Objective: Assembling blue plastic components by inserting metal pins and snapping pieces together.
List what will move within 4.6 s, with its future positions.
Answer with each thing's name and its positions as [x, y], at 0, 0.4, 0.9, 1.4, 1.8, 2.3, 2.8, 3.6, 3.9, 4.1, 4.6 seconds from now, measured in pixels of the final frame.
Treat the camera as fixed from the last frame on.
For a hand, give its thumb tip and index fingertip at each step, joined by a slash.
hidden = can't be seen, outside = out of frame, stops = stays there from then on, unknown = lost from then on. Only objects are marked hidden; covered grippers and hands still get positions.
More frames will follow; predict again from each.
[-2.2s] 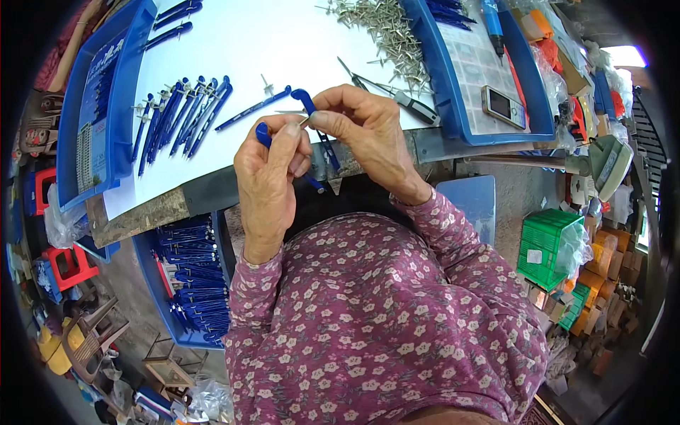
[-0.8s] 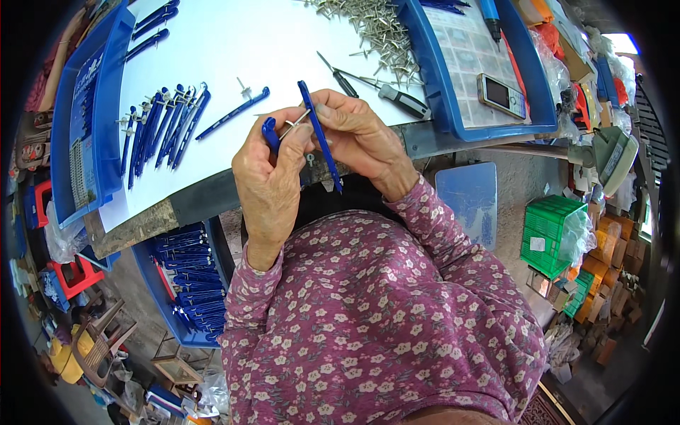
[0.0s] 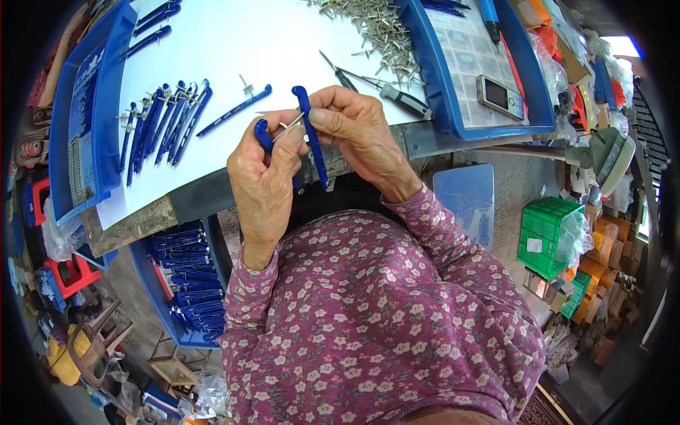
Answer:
blue plastic leg with threaded metal pin: [274, 153] [275, 160] [260, 165] [264, 164] [264, 168] [260, 169] [265, 169] [273, 174] [270, 165] [272, 158] [267, 136]
blue plastic leg with hooked end: [313, 136] [314, 135] [305, 140] [309, 144] [307, 144] [301, 146] [305, 152] [315, 153] [318, 157] [329, 156] [353, 143]
left hand: [296, 127]/[297, 118] [295, 133]/[295, 121] [288, 135]/[285, 132] [287, 133]/[288, 126] [286, 132]/[290, 124] [280, 132]/[284, 126] [284, 130]/[288, 124] [286, 131]/[292, 126] [286, 121]/[294, 124] [295, 117]/[295, 126] [310, 115]/[302, 123]
right hand: [318, 113]/[306, 109] [311, 120]/[306, 112] [302, 129]/[297, 120] [305, 131]/[300, 121] [307, 129]/[297, 113] [302, 131]/[291, 104] [304, 134]/[295, 93] [320, 133]/[299, 104] [322, 125]/[302, 100] [347, 119]/[314, 99] [345, 114]/[315, 91]

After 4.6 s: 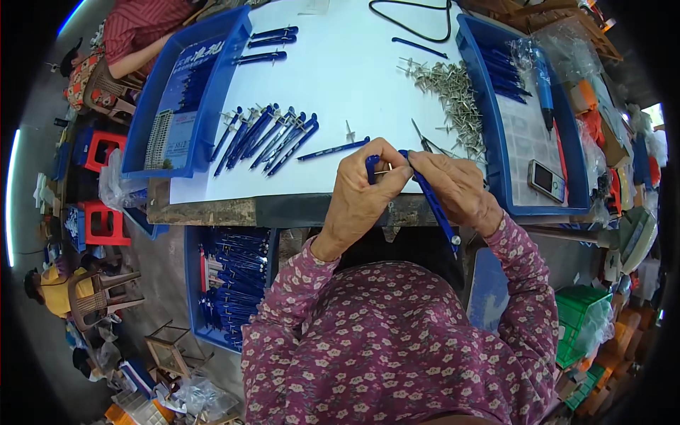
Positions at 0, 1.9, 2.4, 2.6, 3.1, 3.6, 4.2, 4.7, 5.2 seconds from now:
blue plastic leg with threaded metal pin: [373, 176] [362, 170] [384, 178] [377, 172] [367, 171] [379, 174] [387, 179] [378, 171] [380, 167]
blue plastic leg with hooked end: [432, 199] [408, 168] [439, 194] [435, 185] [418, 177] [424, 147] [419, 159] [415, 158] [428, 180]
left hand: [408, 170]/[400, 174] [401, 165]/[393, 169] [413, 166]/[408, 170] [405, 160]/[401, 162] [391, 148]/[386, 156] [410, 165]/[400, 172] [419, 174]/[410, 178] [402, 161]/[393, 163] [409, 157]/[403, 159]
right hand: [429, 176]/[417, 154] [420, 178]/[424, 166] [435, 155]/[439, 191] [436, 153]/[435, 193] [418, 173]/[411, 140] [429, 170]/[419, 168] [421, 141]/[411, 131] [425, 159]/[410, 156] [425, 186]/[420, 198]

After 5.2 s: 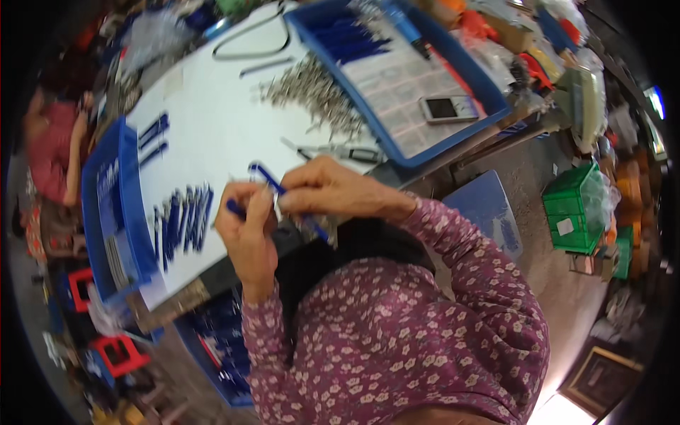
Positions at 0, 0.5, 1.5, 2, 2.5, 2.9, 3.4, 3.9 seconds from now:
blue plastic leg with threaded metal pin: [244, 215] [273, 226] [271, 231] [270, 221] [277, 219] [273, 223] [259, 224] [261, 231]
blue plastic leg with hooked end: [290, 200] [289, 201] [278, 215] [301, 197] [303, 199] [302, 201] [306, 203] [293, 192]
left hand: [263, 191]/[260, 195] [249, 192]/[266, 190] [245, 212]/[257, 208] [274, 203]/[273, 183] [276, 206]/[278, 179] [275, 203]/[279, 183] [265, 200]/[271, 195] [258, 207]/[274, 197]
right hand: [286, 207]/[295, 217] [280, 204]/[299, 214] [284, 228]/[284, 224] [291, 197]/[298, 211] [296, 187]/[301, 209] [296, 198]/[295, 212] [311, 179]/[288, 169] [296, 156]/[275, 136]

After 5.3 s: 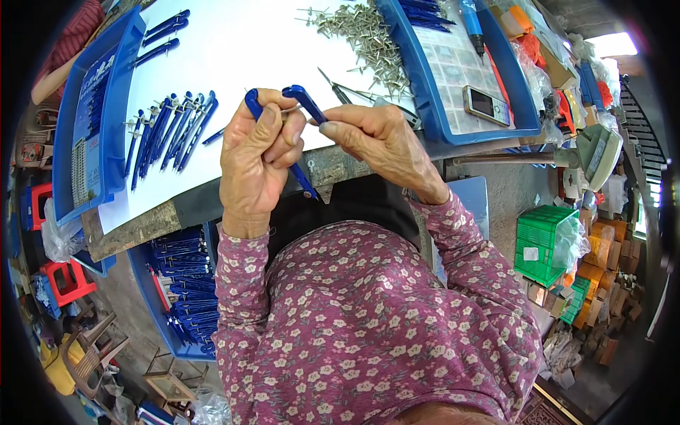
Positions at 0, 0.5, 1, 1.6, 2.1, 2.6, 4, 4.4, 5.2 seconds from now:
blue plastic leg with threaded metal pin: [280, 148] [295, 146] [293, 137] [268, 122] [257, 119] [247, 115] [253, 136] [255, 132] [271, 135]
blue plastic leg with hooked end: [313, 110] [326, 116] [322, 97] [332, 78] [303, 80] [302, 118] [315, 66] [315, 130] [319, 84]
left hand: [267, 105]/[289, 98] [284, 100]/[303, 98] [306, 95]/[308, 96] [297, 89]/[293, 91] [283, 81]/[281, 81] [277, 89]/[273, 90] [278, 101]/[278, 99] [280, 98]/[279, 96] [301, 103]/[302, 96]
right hand: [327, 129]/[318, 123] [325, 122]/[327, 135] [330, 110]/[330, 103] [291, 74]/[287, 36] [275, 73]/[282, 44] [285, 99]/[261, 86] [300, 94]/[294, 64] [317, 132]/[300, 120] [318, 97]/[313, 82]

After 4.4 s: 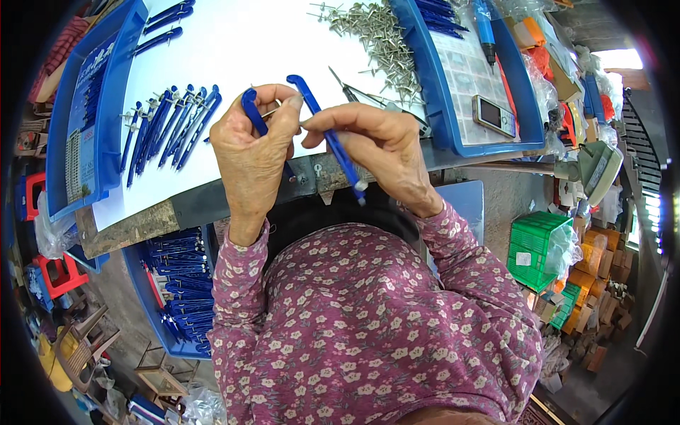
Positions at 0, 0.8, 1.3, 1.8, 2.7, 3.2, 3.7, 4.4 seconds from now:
blue plastic leg with threaded metal pin: [266, 134] [285, 140] [277, 136] [287, 134] [298, 144] [296, 146] [299, 138] [268, 152]
blue plastic leg with hooked end: [330, 136] [336, 86] [335, 119] [331, 129] [340, 129] [339, 131] [345, 137] [284, 127]
left hand: [295, 100]/[293, 96] [321, 108]/[320, 100] [307, 106]/[303, 95] [316, 110]/[316, 102] [306, 110]/[317, 95] [311, 117]/[317, 97] [338, 120]/[338, 107] [264, 107]/[282, 102]
right hand: [332, 138]/[315, 125] [335, 101]/[329, 84] [347, 107]/[319, 117] [343, 117]/[319, 127] [348, 119]/[330, 122] [350, 120]/[328, 125] [354, 119]/[331, 129] [399, 96]/[388, 90]

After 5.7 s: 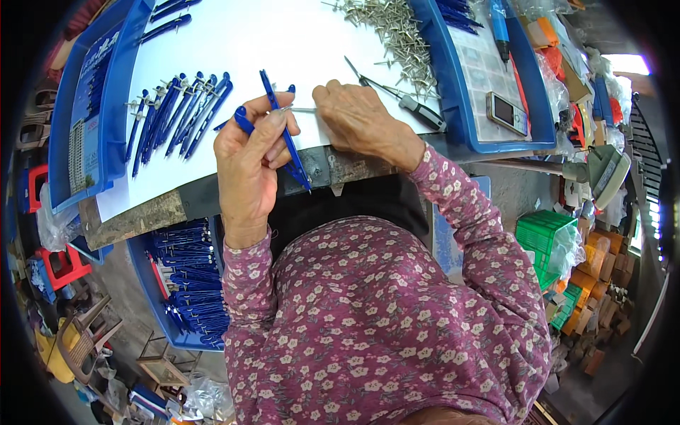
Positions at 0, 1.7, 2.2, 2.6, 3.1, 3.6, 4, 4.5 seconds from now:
blue plastic leg with threaded metal pin: [263, 143] [287, 135] [287, 138] [288, 138] [278, 140] [285, 150] [287, 151] [297, 159]
blue plastic leg with hooked end: [286, 131] [310, 116] [311, 117] [311, 116] [302, 125] [301, 138] [305, 140] [310, 149]
thin flat metal file: [310, 109] [358, 108] [363, 116] [348, 116] [358, 126] [357, 117] stops
left hand: [277, 111]/[287, 97] [317, 104]/[311, 89] [321, 110]/[313, 98] [315, 105]/[312, 93] [308, 109]/[305, 97] [301, 113]/[307, 98] [310, 117]/[315, 104] [320, 121]/[334, 114]
right hand: [336, 115]/[331, 104] [354, 124]/[336, 108] [359, 123]/[343, 114] [345, 140]/[329, 114] [358, 141]/[343, 124] [370, 120]/[347, 101] [373, 114]/[348, 100] [382, 99]/[372, 97]

